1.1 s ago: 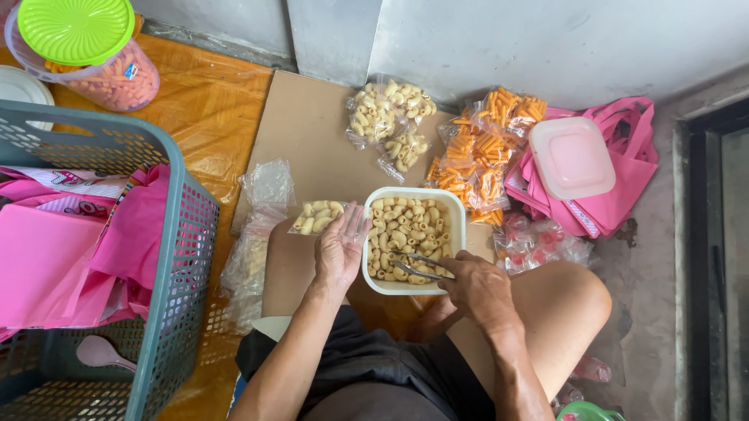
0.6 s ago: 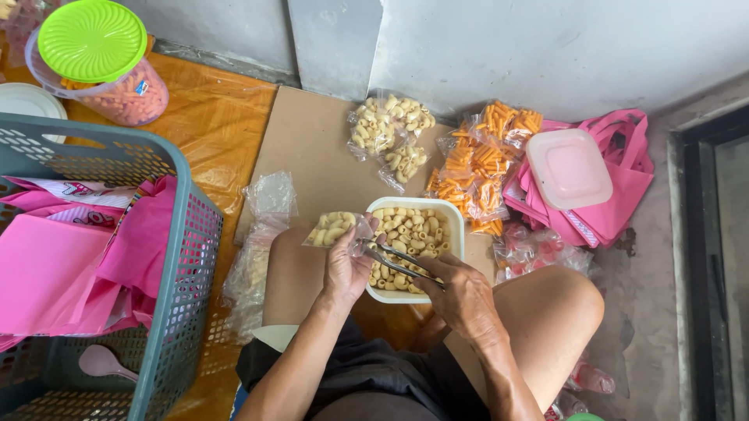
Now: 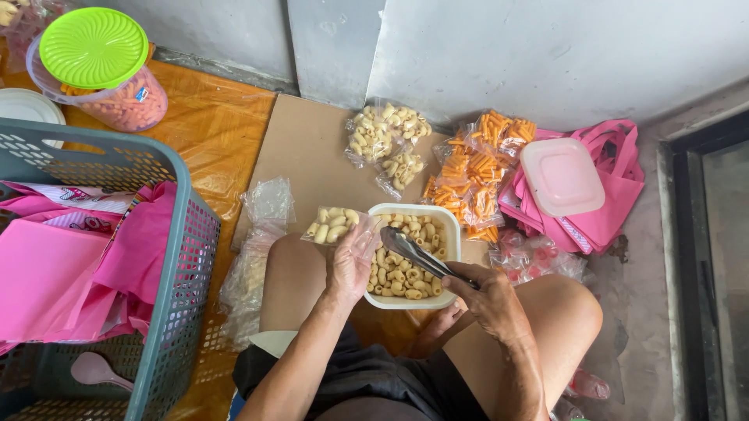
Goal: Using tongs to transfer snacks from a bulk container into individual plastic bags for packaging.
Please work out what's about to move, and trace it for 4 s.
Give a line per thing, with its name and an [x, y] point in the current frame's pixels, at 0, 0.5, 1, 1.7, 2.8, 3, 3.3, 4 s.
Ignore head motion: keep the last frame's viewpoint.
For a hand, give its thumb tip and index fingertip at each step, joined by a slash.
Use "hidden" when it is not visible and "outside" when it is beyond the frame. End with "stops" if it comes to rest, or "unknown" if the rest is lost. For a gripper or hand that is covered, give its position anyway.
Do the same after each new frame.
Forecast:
metal tongs: [424, 257] [408, 265] [398, 267] [439, 254] [410, 250] [417, 251] [429, 263] [425, 261]
small clear bag of pale snacks: [337, 226] [352, 236] [344, 230] [337, 231] [340, 235] [340, 234] [333, 231] [323, 229]
left hand: [354, 222]/[359, 215] [368, 231]/[377, 224] [358, 226]/[367, 219] [359, 227]/[364, 220] [349, 220]/[352, 220] [344, 217]/[351, 217] [344, 219]/[349, 216] [341, 220]/[342, 217]
right hand: [441, 281]/[443, 264] [416, 289]/[422, 266] [417, 292]/[417, 268] [442, 276]/[453, 260] [430, 282]/[435, 253] [437, 282]/[441, 257] [442, 287]/[452, 267] [437, 285]/[442, 261]

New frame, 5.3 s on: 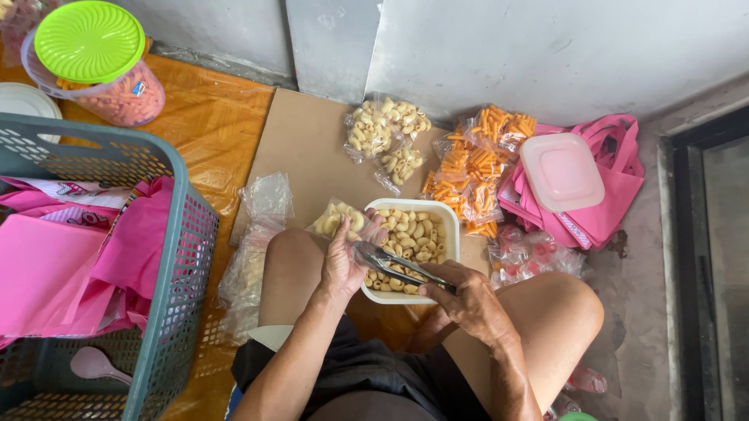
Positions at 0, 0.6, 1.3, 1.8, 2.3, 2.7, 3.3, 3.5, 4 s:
small clear bag of pale snacks: [342, 222] [328, 228] [333, 233] [331, 233] [331, 231] [329, 227] [330, 228] [336, 230] [332, 223]
left hand: [345, 218]/[358, 212] [335, 216]/[345, 213] [357, 227]/[360, 219] [358, 227]/[349, 223] [354, 222]/[345, 219] [359, 224]/[344, 217] [357, 223]/[341, 216] [363, 227]/[364, 221] [355, 224]/[353, 217]
right hand: [420, 290]/[419, 265] [422, 299]/[422, 282] [420, 285]/[426, 262] [427, 280]/[428, 254] [417, 290]/[431, 262] [417, 288]/[423, 265] [422, 292]/[427, 271] [414, 288]/[420, 269] [430, 286]/[435, 270]

